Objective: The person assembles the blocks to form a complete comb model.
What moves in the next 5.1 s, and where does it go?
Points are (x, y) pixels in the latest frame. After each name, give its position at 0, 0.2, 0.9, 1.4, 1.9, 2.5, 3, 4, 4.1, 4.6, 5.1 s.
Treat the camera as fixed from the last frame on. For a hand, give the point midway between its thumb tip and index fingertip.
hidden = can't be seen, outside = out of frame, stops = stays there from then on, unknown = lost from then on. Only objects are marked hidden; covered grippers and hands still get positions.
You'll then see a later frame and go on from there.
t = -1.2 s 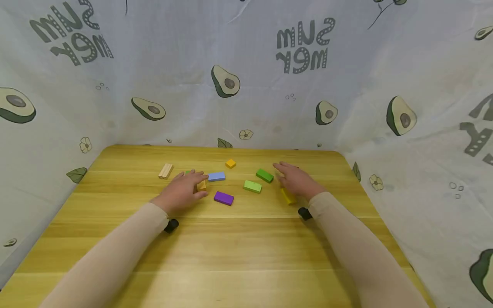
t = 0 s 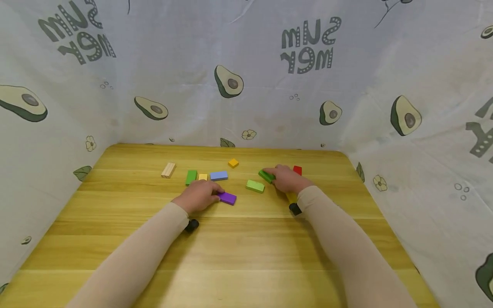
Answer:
green rectangular block: (267, 175) (266, 176) (263, 174) (257, 169) (252, 167) stops
right hand: (276, 176) (276, 176) (274, 173) (268, 168) (262, 165) (260, 164) (259, 164) (261, 178) (261, 181) (263, 188) (263, 188)

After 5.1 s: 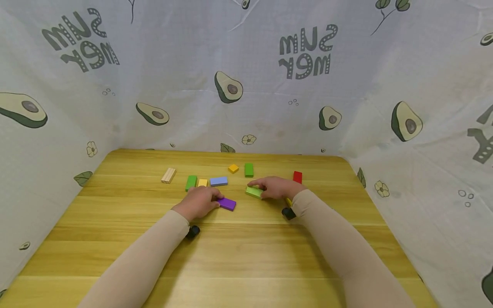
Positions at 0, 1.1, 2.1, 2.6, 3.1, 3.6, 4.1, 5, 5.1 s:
light green rectangular block: (254, 192) (255, 192) (254, 192) (251, 186) (249, 184) stops
right hand: (263, 192) (263, 192) (264, 191) (261, 187) (261, 185) (261, 184) (261, 183) (274, 185) (280, 188)

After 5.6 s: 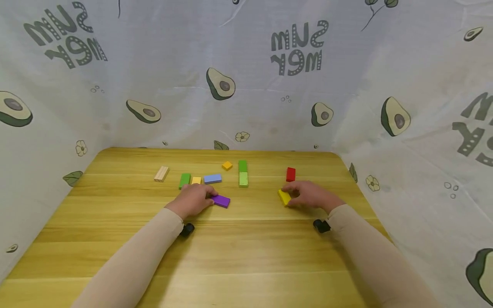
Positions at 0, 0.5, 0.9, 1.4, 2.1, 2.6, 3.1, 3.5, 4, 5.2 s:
purple rectangular block: (221, 201) (221, 201) (222, 202) (227, 204) (237, 204) (242, 200) (244, 197) stops
left hand: (224, 199) (224, 200) (226, 203) (236, 207) (245, 203) (252, 200) (253, 197) stops

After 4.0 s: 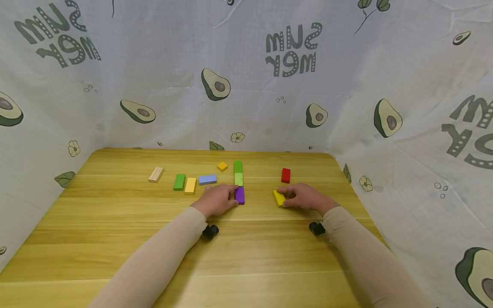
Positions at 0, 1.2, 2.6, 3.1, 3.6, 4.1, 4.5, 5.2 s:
left hand: (248, 196) (247, 194) (247, 192) (246, 191) (234, 173) (230, 172) (230, 171) (225, 173)

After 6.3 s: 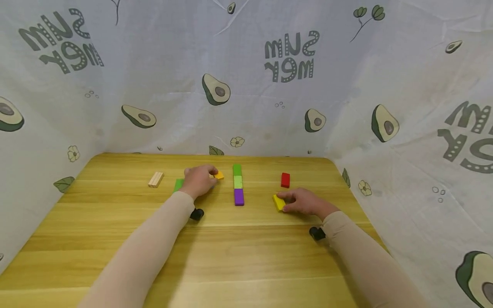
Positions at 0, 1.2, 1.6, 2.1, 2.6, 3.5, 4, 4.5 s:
small orange square block: (219, 175) (237, 213) (239, 212) (239, 210) stops
left hand: (226, 178) (244, 217) (246, 215) (247, 213) stops

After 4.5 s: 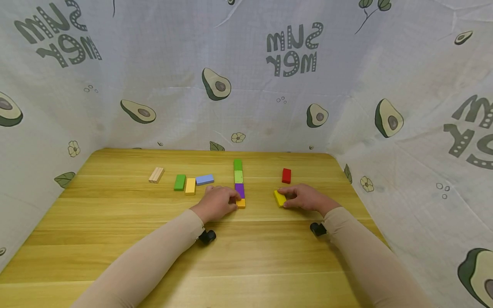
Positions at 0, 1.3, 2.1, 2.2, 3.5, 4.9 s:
pale yellow rectangular block: (190, 186) hidden (190, 185) (190, 186) (190, 185) (233, 220)
left hand: (248, 206) (216, 189) (198, 188) (198, 188) (197, 188) (241, 224)

